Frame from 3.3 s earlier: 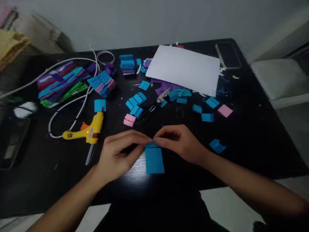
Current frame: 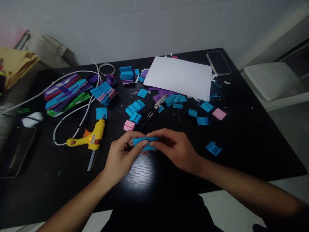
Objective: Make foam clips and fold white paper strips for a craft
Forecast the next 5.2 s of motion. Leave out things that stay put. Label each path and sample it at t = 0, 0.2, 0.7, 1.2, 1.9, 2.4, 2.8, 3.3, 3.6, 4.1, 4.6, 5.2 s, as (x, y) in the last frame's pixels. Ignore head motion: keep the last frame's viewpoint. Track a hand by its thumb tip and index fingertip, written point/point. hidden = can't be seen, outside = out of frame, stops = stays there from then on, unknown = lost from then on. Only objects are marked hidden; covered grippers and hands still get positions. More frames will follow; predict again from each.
folded blue foam piece: (146, 143) (146, 143) (146, 145) (146, 146) (153, 130) (159, 116) (165, 108) (168, 106) (171, 105) (172, 103) (167, 118) (167, 117)
black-handled scissors: (153, 111) (153, 111) (153, 111) (153, 111) (153, 111) (153, 111) (150, 105) (134, 113) (140, 122) (145, 127) (146, 132) (146, 132)
left hand: (147, 141)/(146, 140) (146, 143)/(144, 135) (146, 143)/(144, 140) (147, 144)/(146, 141) (139, 127)/(141, 121) (147, 123)/(141, 118) (145, 120)/(138, 121) (143, 143)/(132, 132) (137, 138)/(126, 135) (135, 142)/(131, 138) (135, 140)/(133, 135) (136, 140)/(133, 138)
right hand: (150, 145)/(147, 135) (150, 145)/(146, 137) (149, 147)/(149, 137) (148, 149)/(149, 140) (158, 133)/(158, 125) (164, 120)/(166, 116) (171, 114)/(170, 111) (172, 113)/(173, 109) (175, 110)/(177, 106) (175, 109)/(178, 105) (170, 122)/(176, 114) (171, 123)/(176, 113)

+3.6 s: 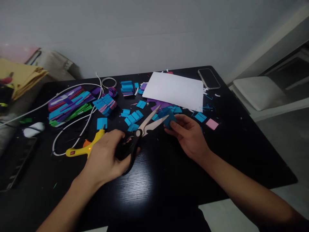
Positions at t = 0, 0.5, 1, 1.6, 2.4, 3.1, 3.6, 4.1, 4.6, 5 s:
folded blue foam piece: (167, 117) (168, 115) (164, 129) (164, 129) (164, 128) (163, 127) (165, 127) (148, 141) (148, 141) (160, 130)
black-handled scissors: (139, 133) (144, 137) (145, 141) (146, 141) (146, 140) (146, 139) (136, 130) (123, 123) (128, 124) (138, 136)
left hand: (136, 147)/(125, 145) (134, 151)/(130, 147) (134, 149)/(132, 145) (134, 149)/(132, 148) (134, 149)/(132, 149) (136, 149)/(133, 149) (139, 146)/(132, 153) (146, 147)/(138, 146) (148, 147)/(140, 146) (136, 153)/(124, 149)
right hand: (171, 122)/(173, 117) (171, 121)/(174, 116) (166, 133)/(172, 125) (167, 134)/(172, 125) (168, 131)/(171, 124) (168, 131)/(172, 124) (166, 130)/(168, 123) (151, 150)/(155, 143) (151, 149)/(154, 141) (161, 134)/(164, 128)

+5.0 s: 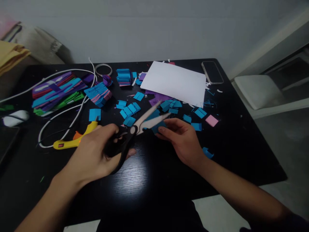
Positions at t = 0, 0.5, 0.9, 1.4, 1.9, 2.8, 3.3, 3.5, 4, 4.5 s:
folded blue foam piece: (158, 125) (160, 122) (160, 122) (160, 122) (160, 122) (159, 122) (158, 120) (153, 127) (140, 138) (141, 144)
black-handled scissors: (133, 130) (137, 135) (137, 134) (137, 134) (138, 134) (138, 134) (128, 121) (123, 115) (117, 114) (121, 116)
left hand: (131, 149)/(118, 143) (121, 148)/(117, 145) (121, 148)/(120, 144) (121, 147)/(121, 143) (123, 145)/(120, 143) (123, 145)/(122, 142) unknown
right hand: (159, 129)/(162, 123) (162, 127)/(164, 121) (162, 127)/(164, 121) (162, 127)/(165, 121) (162, 127)/(166, 121) (161, 127)/(164, 122) (160, 127)/(163, 123) (154, 134)/(158, 129) (150, 150)/(144, 144) (146, 148)/(147, 136)

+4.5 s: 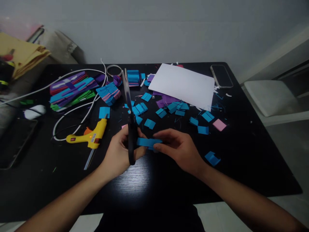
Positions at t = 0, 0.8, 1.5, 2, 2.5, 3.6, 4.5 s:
folded blue foam piece: (149, 143) (171, 119) (169, 122) (170, 122) (171, 121) (172, 122) (168, 129)
black-handled scissors: (131, 115) (139, 125) (147, 134) (147, 134) (147, 134) (148, 133) (146, 124)
left hand: (149, 147)/(142, 140) (135, 140)/(126, 141) (137, 143)/(133, 140) (138, 143)/(133, 141) (138, 145)/(134, 144) (138, 143)/(133, 145) (144, 139)/(134, 136)
right hand: (153, 147)/(155, 135) (174, 120)/(177, 116) (173, 126)/(175, 120) (176, 126)/(176, 120) (178, 126)/(176, 120) (176, 124)/(177, 119) (168, 129)/(169, 122)

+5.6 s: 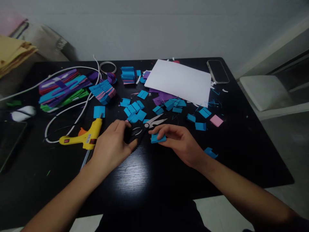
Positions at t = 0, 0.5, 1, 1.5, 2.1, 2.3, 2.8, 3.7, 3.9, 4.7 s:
folded blue foam piece: (158, 138) (153, 142) (150, 145) (151, 139) (151, 140) (151, 142) (149, 144) (147, 151) (149, 152) (155, 163)
small folded pink foam piece: (127, 122) (127, 122) (127, 122) (127, 122) (127, 122) (127, 122) (127, 122) (125, 122) (127, 121) (152, 165)
left hand: (135, 137)/(131, 127) (137, 139)/(135, 128) (146, 142)/(147, 142) (140, 141)/(147, 139) (147, 140)/(146, 138) (147, 142)/(146, 145) (148, 144)/(144, 150) (125, 121)/(125, 121) (126, 120)/(125, 122) (153, 164)/(158, 158)
right hand: (157, 142)/(158, 139) (152, 144)/(154, 139) (152, 144)/(151, 140) (153, 137)/(147, 137) (152, 143)/(156, 127) (153, 141)/(155, 127) (151, 147)/(152, 136) (147, 156)/(145, 147) (150, 159)/(144, 153) (163, 164)/(154, 163)

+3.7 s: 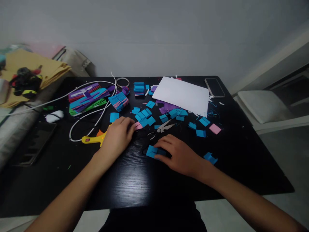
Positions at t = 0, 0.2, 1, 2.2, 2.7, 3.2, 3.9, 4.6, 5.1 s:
folded blue foam piece: (154, 152) (155, 154) (161, 164) (159, 163) (163, 161) stops
small folded pink foam piece: (138, 126) (138, 126) (161, 163) (163, 160) (164, 159) (170, 152) (171, 150) stops
yellow hot glue gun: (100, 138) (100, 138) (100, 138) (100, 138) (105, 136) (119, 157) (143, 164) (137, 172) (143, 170)
left hand: (137, 125)/(136, 126) (137, 125)/(135, 126) (160, 163)/(164, 158) (159, 167)/(161, 153) (96, 143)/(103, 132) (121, 162)/(123, 153) (142, 169)/(134, 171) (137, 177)/(139, 170) (143, 173)/(135, 175)
right hand: (155, 156)/(153, 148) (157, 159)/(152, 154) (168, 165)/(160, 163) (165, 165)/(160, 163) (167, 165)/(165, 159) (172, 157)/(172, 149) (172, 156)/(173, 146) stops

